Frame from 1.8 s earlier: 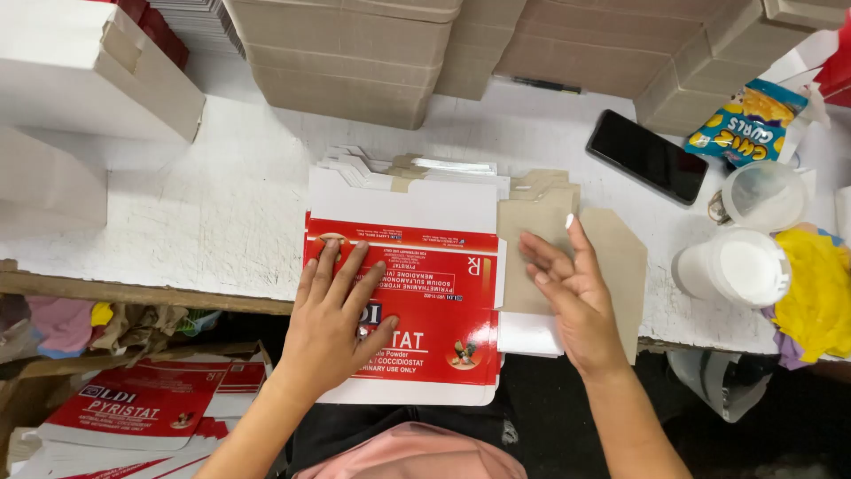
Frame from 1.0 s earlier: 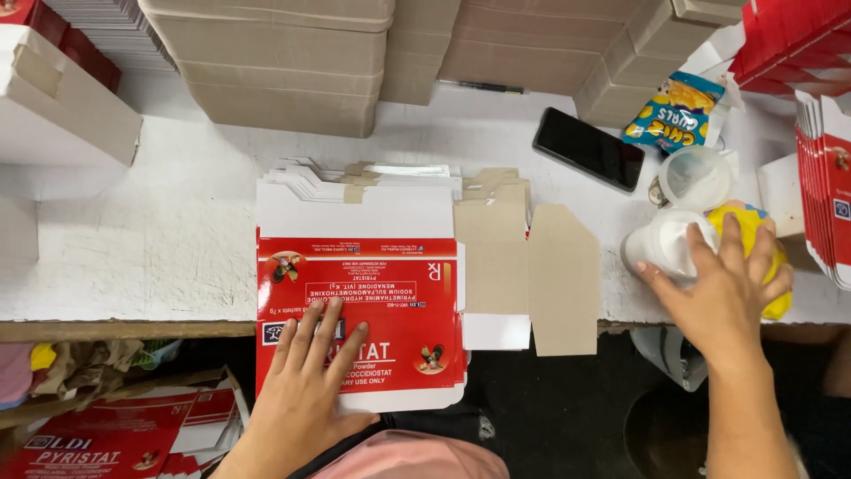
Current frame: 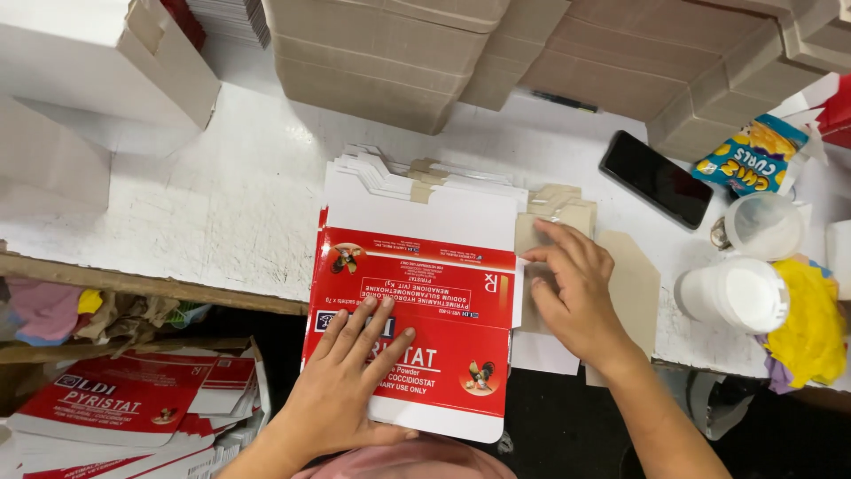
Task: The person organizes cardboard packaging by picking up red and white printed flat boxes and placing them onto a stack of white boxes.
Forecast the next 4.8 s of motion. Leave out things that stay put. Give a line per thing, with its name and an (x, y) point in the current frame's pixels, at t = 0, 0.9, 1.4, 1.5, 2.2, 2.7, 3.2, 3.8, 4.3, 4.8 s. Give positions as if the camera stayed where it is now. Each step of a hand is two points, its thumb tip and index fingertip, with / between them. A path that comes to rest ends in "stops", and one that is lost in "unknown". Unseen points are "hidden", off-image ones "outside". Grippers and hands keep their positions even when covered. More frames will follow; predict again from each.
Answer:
left hand: (419, 432)/(411, 328) (421, 433)/(412, 325) (418, 431)/(412, 326) (418, 432)/(413, 325) (408, 418)/(410, 324) (411, 421)/(409, 325) (515, 262)/(486, 236) (518, 327)/(525, 272) (513, 330)/(521, 275) (510, 326)/(516, 272)
right hand: (537, 285)/(526, 263) (546, 352)/(527, 331) (551, 301)/(530, 270) (555, 343)/(530, 314) (540, 311)/(575, 245) (522, 301)/(554, 251) (522, 295)/(552, 250) (592, 174)/(670, 86) unknown

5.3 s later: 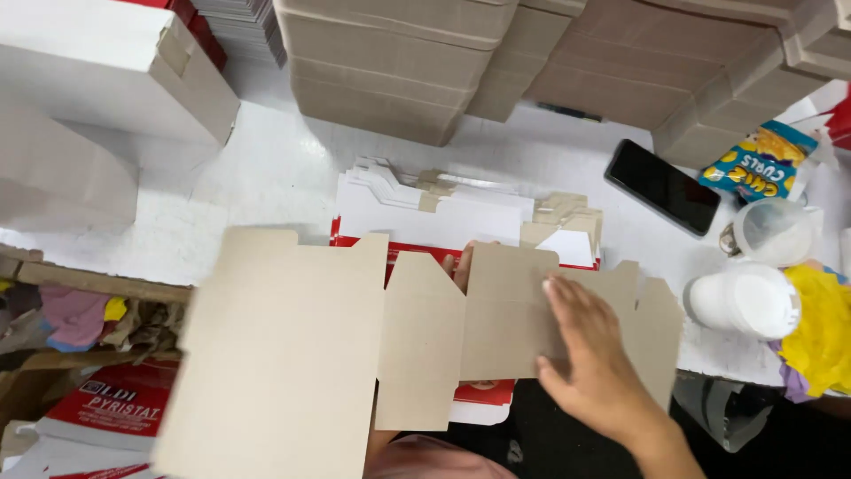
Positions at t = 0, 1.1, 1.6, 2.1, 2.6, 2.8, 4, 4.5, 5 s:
red and white Pyristat carton: (425, 333) (410, 303) (398, 288) (459, 312) (460, 308) (460, 314) (461, 323) (459, 325) (462, 333)
left hand: (506, 362)/(499, 273) (454, 317)/(454, 312) (361, 316)/(352, 269) (404, 327)/(394, 276) (414, 424)/(412, 334) (412, 435)/(415, 348) (426, 437)/(420, 357) (419, 437)/(417, 356) (420, 446)/(415, 357)
right hand: (533, 365)/(541, 285) (526, 338)/(531, 281) (522, 336)/(549, 271) (553, 312)/(599, 254) (546, 314)/(595, 252) (548, 314)/(593, 251) (525, 322)/(579, 255) (526, 325)/(586, 255) (546, 312)/(528, 283)

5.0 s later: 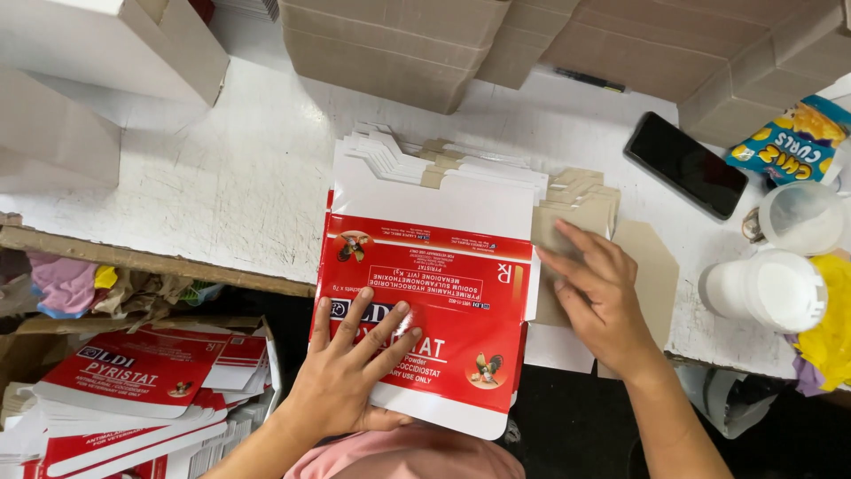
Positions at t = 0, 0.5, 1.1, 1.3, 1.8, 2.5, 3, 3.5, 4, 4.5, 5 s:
red and white Pyristat carton: (465, 306) (466, 306) (463, 303) (462, 303) (462, 302) (455, 300) (456, 294) stops
left hand: (416, 419)/(415, 328) (417, 421)/(415, 329) (419, 416)/(415, 328) (420, 417)/(414, 328) (420, 417)/(415, 329) (418, 418)/(414, 330) (416, 411)/(414, 327) (532, 256)/(508, 232) (527, 325)/(534, 270) (525, 315)/(531, 266) (525, 317)/(532, 268)
right hand: (558, 287)/(540, 255) (563, 289)/(538, 265) (640, 314)/(636, 280) (559, 291)/(545, 263) (559, 312)/(538, 290) (584, 318)/(599, 260) (529, 298)/(564, 248) (531, 297)/(562, 249) (544, 285)/(578, 228) unknown

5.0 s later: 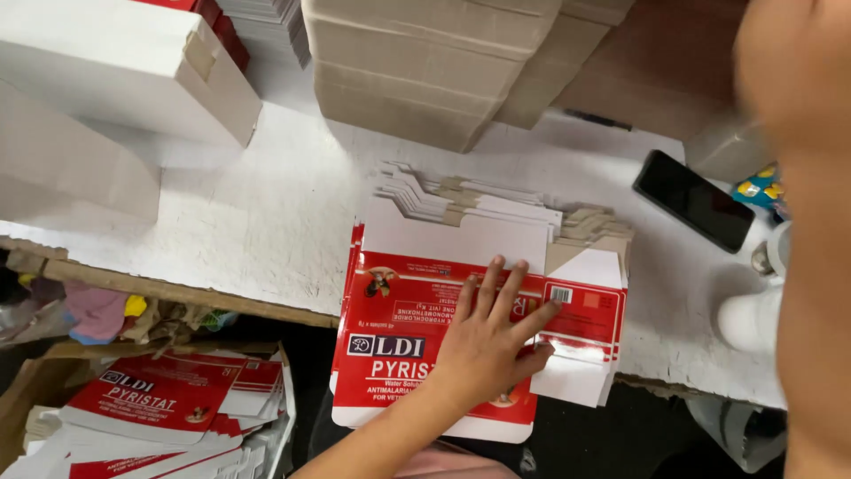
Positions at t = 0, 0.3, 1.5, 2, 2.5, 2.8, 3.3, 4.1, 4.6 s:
red and white Pyristat carton: hidden (456, 322) (438, 294) (495, 318) (493, 321) (485, 330) (486, 332) (482, 325) (489, 334)
left hand: (549, 350)/(555, 303) (543, 347)/(534, 302) (424, 364)/(416, 304) (431, 343)/(423, 282) (449, 386)/(449, 325) (442, 444)/(458, 362) (446, 449)/(455, 365) (439, 438)/(448, 355) (451, 451)/(448, 357)
right hand: (653, 127)/(649, 100) (521, 389)/(508, 345) (556, 338)/(584, 267) (565, 317)/(615, 251) (557, 316)/(600, 253) (560, 320)/(589, 256) (564, 324)/(588, 258) (569, 319)/(589, 262) (587, 316)/(574, 278)

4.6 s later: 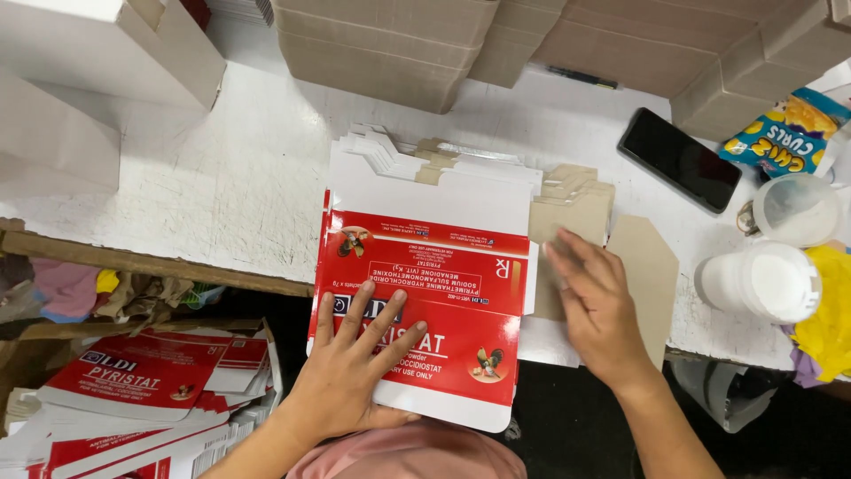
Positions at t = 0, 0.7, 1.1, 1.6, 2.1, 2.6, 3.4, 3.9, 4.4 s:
stack of flat red and white cartons: (455, 162) (455, 162) (455, 162) (455, 162) (455, 162) (455, 162) (455, 162) (468, 278) (349, 305)
left hand: (422, 417)/(420, 323) (423, 416)/(422, 323) (426, 410)/(422, 323) (419, 409)/(425, 325) (414, 408)/(422, 324) (451, 383)/(429, 309) (526, 292)/(506, 208) (378, 261)/(325, 216) (243, 316)/(263, 309)
right hand: (564, 281)/(551, 242) (563, 280)/(535, 247) (558, 322)/(535, 294) (709, 316)/(717, 263) (544, 299)/(583, 248) (534, 298)/(577, 245) (549, 288)/(591, 240) (576, 268)/(642, 222) (451, 247)/(498, 170)

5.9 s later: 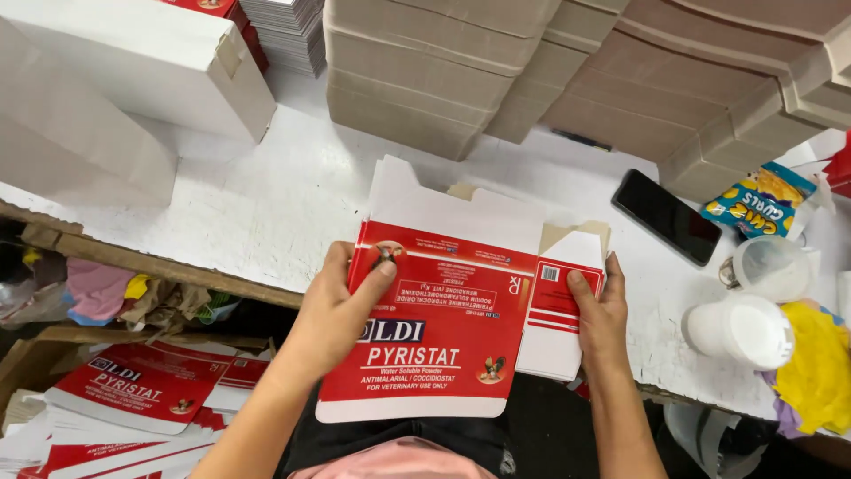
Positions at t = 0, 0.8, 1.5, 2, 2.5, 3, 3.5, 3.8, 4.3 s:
stack of flat red and white cartons: (465, 299) (421, 296) (428, 294) (520, 259) (520, 250) (527, 219) (520, 221) (522, 217) (460, 278)
left hand: (383, 259)/(371, 251) (323, 261)/(330, 254) (326, 256)/(342, 250) (366, 303)/(351, 234) (387, 279)/(337, 207) (380, 284)/(365, 194) (391, 247)/(389, 220) (391, 250)/(384, 220) (386, 235)/(368, 214)

